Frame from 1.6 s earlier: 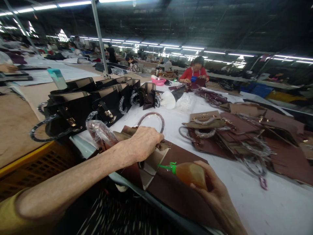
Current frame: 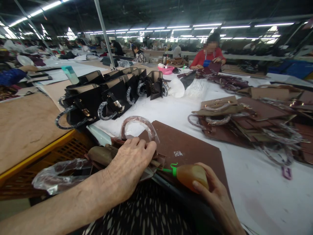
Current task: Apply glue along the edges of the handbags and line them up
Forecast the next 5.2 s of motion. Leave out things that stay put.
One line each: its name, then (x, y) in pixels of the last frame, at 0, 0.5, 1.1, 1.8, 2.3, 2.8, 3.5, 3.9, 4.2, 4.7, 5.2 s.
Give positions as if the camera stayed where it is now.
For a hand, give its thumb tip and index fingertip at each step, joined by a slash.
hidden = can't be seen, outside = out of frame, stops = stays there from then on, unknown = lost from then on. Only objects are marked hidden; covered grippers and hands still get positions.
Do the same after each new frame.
brown handbag with plastic-wrapped handles: (122, 163) (121, 166) (130, 150) (129, 158) (129, 165) (129, 166) (129, 165) (128, 167) (128, 164) (127, 163) (126, 162)
amber glue bottle with green nozzle: (191, 176) (193, 177) (194, 149) (185, 147) (187, 155) (188, 160) (184, 158) (188, 159) (185, 162) (186, 167) (184, 172)
left hand: (135, 170)/(150, 155) (139, 162)/(146, 157) (143, 142)/(148, 140) (142, 146)/(146, 148) (141, 153)/(146, 156) (141, 155)/(148, 158) (139, 152)/(146, 156) (139, 154)/(145, 159) (140, 152)/(145, 156) (139, 153)/(144, 153) (139, 152)/(143, 153)
right hand: (194, 178)/(196, 165) (197, 178)/(199, 166) (197, 149)/(200, 141) (186, 147)/(189, 139) (190, 153)/(190, 146) (191, 159)/(191, 150) (184, 161)/(188, 148) (190, 158)/(191, 150) (187, 161)/(187, 152) (188, 164)/(187, 155) (187, 168)/(185, 157)

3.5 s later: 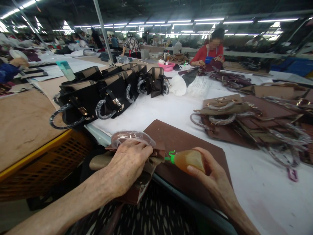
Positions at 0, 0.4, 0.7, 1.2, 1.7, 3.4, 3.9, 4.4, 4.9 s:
amber glue bottle with green nozzle: (188, 161) (193, 163) (190, 166) (191, 173) (190, 178) hidden hidden (192, 186) (185, 168)
left hand: (140, 156)/(148, 161) (140, 158)/(147, 164) (141, 156)/(147, 161) (140, 158)/(146, 157) (140, 156)/(144, 157) (138, 157)/(143, 156) (137, 157)/(142, 157) (135, 162)/(143, 158) (132, 161)/(142, 156)
right hand: (188, 165)/(193, 151) (195, 162)/(196, 152) (193, 166)/(192, 154) (195, 170)/(192, 158) (194, 175)/(190, 161) unknown

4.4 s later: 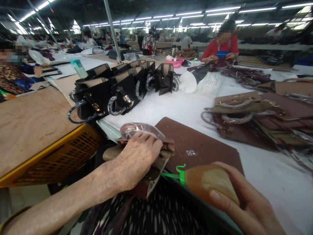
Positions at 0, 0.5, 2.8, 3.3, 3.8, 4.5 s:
brown handbag with plastic-wrapped handles: (139, 164) (139, 162) hidden (179, 144) (181, 146) (186, 136)
amber glue bottle with green nozzle: (208, 184) (199, 167) outside outside (241, 82) (247, 93)
right hand: (208, 181)/(211, 165) (199, 170)/(205, 156) outside outside (273, 72)/(240, 79) (273, 84)/(235, 92)

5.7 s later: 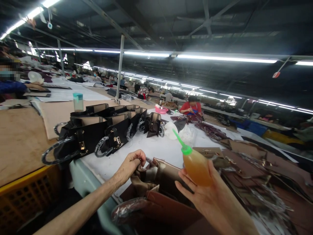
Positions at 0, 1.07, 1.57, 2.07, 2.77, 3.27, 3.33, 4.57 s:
brown handbag with plastic-wrapped handles: (159, 199) (165, 188) (175, 192) (158, 204) (132, 221) (131, 222) (130, 221) (135, 216)
amber glue bottle with green nozzle: (197, 166) (202, 170) (240, 194) (245, 215) (223, 214) (222, 220) (222, 216) (216, 213)
left hand: (140, 164)/(144, 162) (158, 165)/(159, 163) (181, 153)/(185, 153) unknown
right hand: (208, 160)/(190, 158) (213, 165)/(198, 169) (251, 186)/(227, 189) (247, 224)/(250, 197) (223, 226)/(230, 197) (224, 234)/(227, 204) (224, 231)/(228, 201) (219, 221)/(220, 197)

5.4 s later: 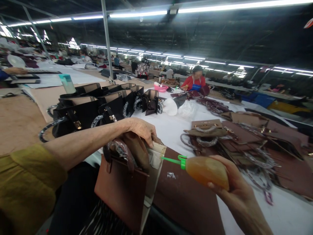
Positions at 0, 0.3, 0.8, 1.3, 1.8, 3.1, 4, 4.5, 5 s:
brown handbag with plastic-wrapped handles: (130, 179) (131, 180) (132, 178) (132, 176) (132, 173) (133, 169) (132, 172) (131, 180) (129, 184)
amber glue bottle with green nozzle: (205, 172) (203, 181) (197, 190) (190, 200) (187, 206) (185, 170) (184, 179) (185, 184) (185, 194)
left hand: (152, 149)/(157, 150) (151, 149)/(156, 150) (152, 149)/(156, 151) (151, 148)/(155, 149) (150, 147)/(157, 149) (150, 155)/(149, 153) (151, 156)/(149, 157) (147, 166)/(148, 166) (145, 171)/(146, 172)
right hand: (206, 178)/(212, 159) (204, 187)/(208, 166) (199, 200)/(201, 176) (193, 211)/(193, 185) (189, 217)/(189, 189) (187, 173)/(190, 162) (186, 181)/(190, 170) (188, 184)/(190, 176) (187, 191)/(188, 182)

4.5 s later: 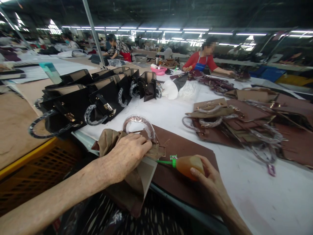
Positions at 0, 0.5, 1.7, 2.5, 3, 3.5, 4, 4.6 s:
brown handbag with plastic-wrapped handles: (130, 168) (128, 173) (127, 176) (127, 174) (128, 175) (127, 175) (128, 174) (125, 171)
amber glue bottle with green nozzle: (188, 166) (188, 175) (186, 187) (185, 209) (188, 209) (186, 219) (184, 204) (184, 186)
left hand: (146, 153)/(147, 153) (145, 158)/(146, 159) (144, 162)/(143, 162) (143, 162)/(143, 163) (143, 162)/(145, 161) (145, 162)/(145, 161) (144, 160)/(144, 161) (142, 155)/(145, 155)
right hand: (191, 166)/(193, 158) (190, 173)/(191, 164) (189, 186)/(189, 173) (189, 211)/(185, 190) (193, 207)/(187, 195) (191, 214)/(184, 204) (186, 209)/(191, 190) (183, 195)/(191, 176)

